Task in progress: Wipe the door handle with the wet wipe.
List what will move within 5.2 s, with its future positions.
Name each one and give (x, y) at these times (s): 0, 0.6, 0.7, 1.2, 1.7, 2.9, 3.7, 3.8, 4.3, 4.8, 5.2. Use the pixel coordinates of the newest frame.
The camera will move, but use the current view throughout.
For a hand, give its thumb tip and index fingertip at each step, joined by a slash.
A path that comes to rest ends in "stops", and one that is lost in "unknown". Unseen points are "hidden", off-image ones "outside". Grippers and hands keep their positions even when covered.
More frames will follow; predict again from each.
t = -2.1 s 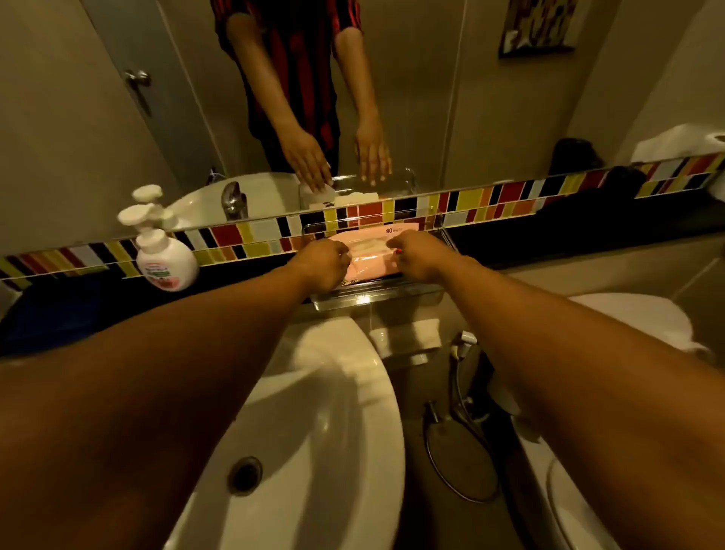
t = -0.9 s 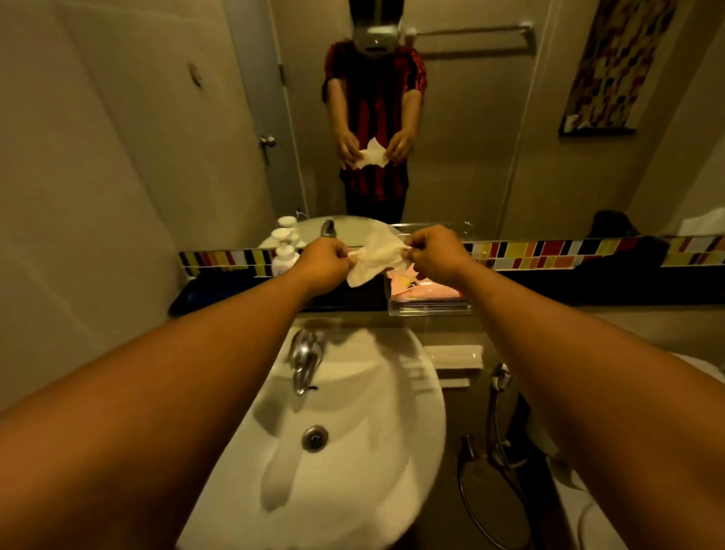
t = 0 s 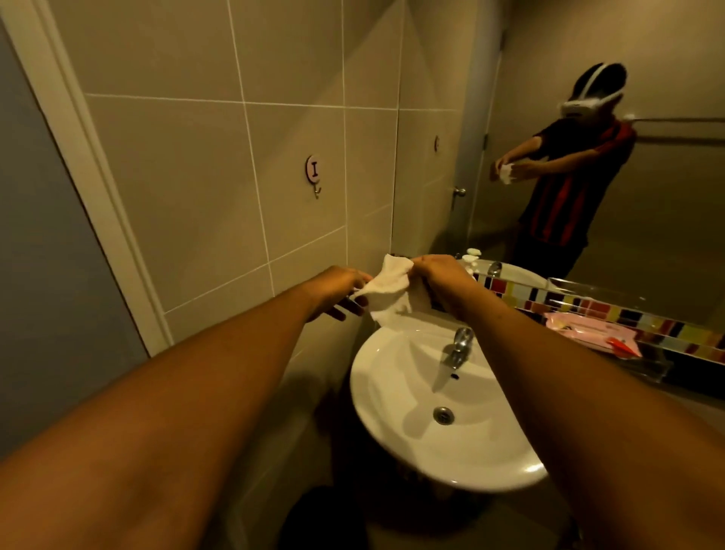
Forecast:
white wet wipe: (389, 288) (374, 304) (355, 315) (241, 385) (161, 449) (135, 440) (126, 442) (127, 441) (120, 429) (114, 426) (111, 433)
left hand: (365, 286)/(376, 289) (350, 299)/(348, 300) (338, 301)/(334, 305) (208, 383)/(201, 392) (116, 460)/(114, 473) (115, 432)/(123, 428) (86, 420)/(92, 416) (84, 409)/(84, 408) (55, 381)/(74, 328) stops
right hand: (406, 272)/(399, 274) (382, 296)/(380, 296) (363, 301)/(360, 301) (259, 371)/(271, 373) (191, 417)/(201, 411) (146, 421)/(143, 410) (130, 435)/(143, 400) (126, 436)/(137, 396) (108, 430)/(132, 410) (113, 429)/(121, 412) (113, 433)/(122, 413)

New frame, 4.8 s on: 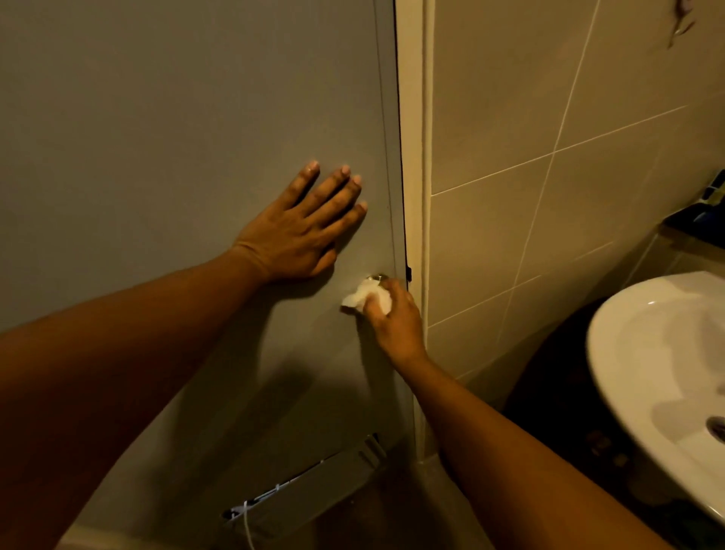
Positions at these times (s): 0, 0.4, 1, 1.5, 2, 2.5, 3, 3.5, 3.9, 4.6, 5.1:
white wet wipe: (369, 296) (365, 300) (369, 297) (372, 301) (384, 303) (395, 302) (392, 303) (394, 288) (389, 302) (385, 289) (393, 303)
left hand: (340, 240)/(361, 190) (339, 240)/(360, 191) (342, 239)/(361, 190) (333, 256)/(353, 207) (372, 311)/(371, 284) (412, 309)/(379, 284) (392, 294)/(375, 289) (400, 314)/(398, 286) (402, 298)/(373, 289) (393, 315)/(387, 292) (409, 295)/(378, 289)
right hand: (369, 298)/(374, 285) (367, 302)/(374, 286) (367, 299)/(373, 284) (367, 325)/(367, 295) (368, 329)/(385, 293) (439, 262)/(424, 216) (425, 234)/(382, 191) (445, 225)/(381, 192) (445, 228)/(382, 194) (443, 233)/(380, 197) (439, 234)/(381, 198)

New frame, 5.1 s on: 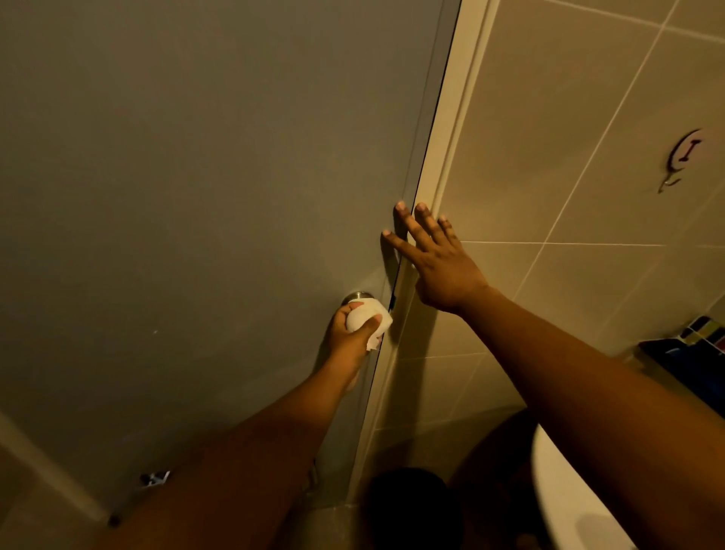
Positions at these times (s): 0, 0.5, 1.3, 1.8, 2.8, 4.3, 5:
white wet wipe: (369, 320) (360, 323) (368, 314) (359, 312) (357, 314) (362, 308) (419, 377)
left hand: (385, 317)/(361, 304) (346, 326)/(341, 310) (364, 333)/(368, 308) (362, 334)/(355, 310) (360, 338)/(358, 332) (359, 317)/(358, 310) (406, 372)/(406, 367)
right hand: (427, 274)/(388, 227) (371, 333)/(373, 312) (370, 331)/(370, 316) (367, 328)/(370, 313) (365, 330)/(366, 313) (375, 328)/(376, 326) (439, 382)/(436, 387)

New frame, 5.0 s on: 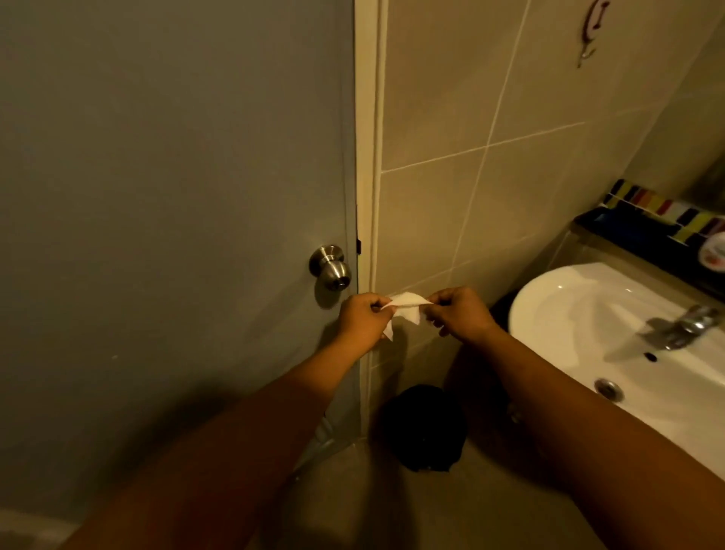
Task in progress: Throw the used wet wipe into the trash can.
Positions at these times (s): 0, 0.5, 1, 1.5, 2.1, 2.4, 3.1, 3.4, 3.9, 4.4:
white wet wipe: (404, 310) (439, 343) (444, 393) (433, 409) (423, 441) (423, 441) hidden hidden hidden hidden
left hand: (393, 309)/(391, 304) (435, 330)/(429, 332) (438, 381)/(431, 380) (426, 386)/(419, 391) (455, 325)/(444, 336) (478, 274)/(465, 285) outside outside outside outside
right hand: (425, 308)/(423, 313) (463, 338)/(463, 341) (465, 393)/(461, 393) (448, 407)/(453, 403) (475, 354)/(481, 350) (522, 308)/(533, 298) outside outside outside outside

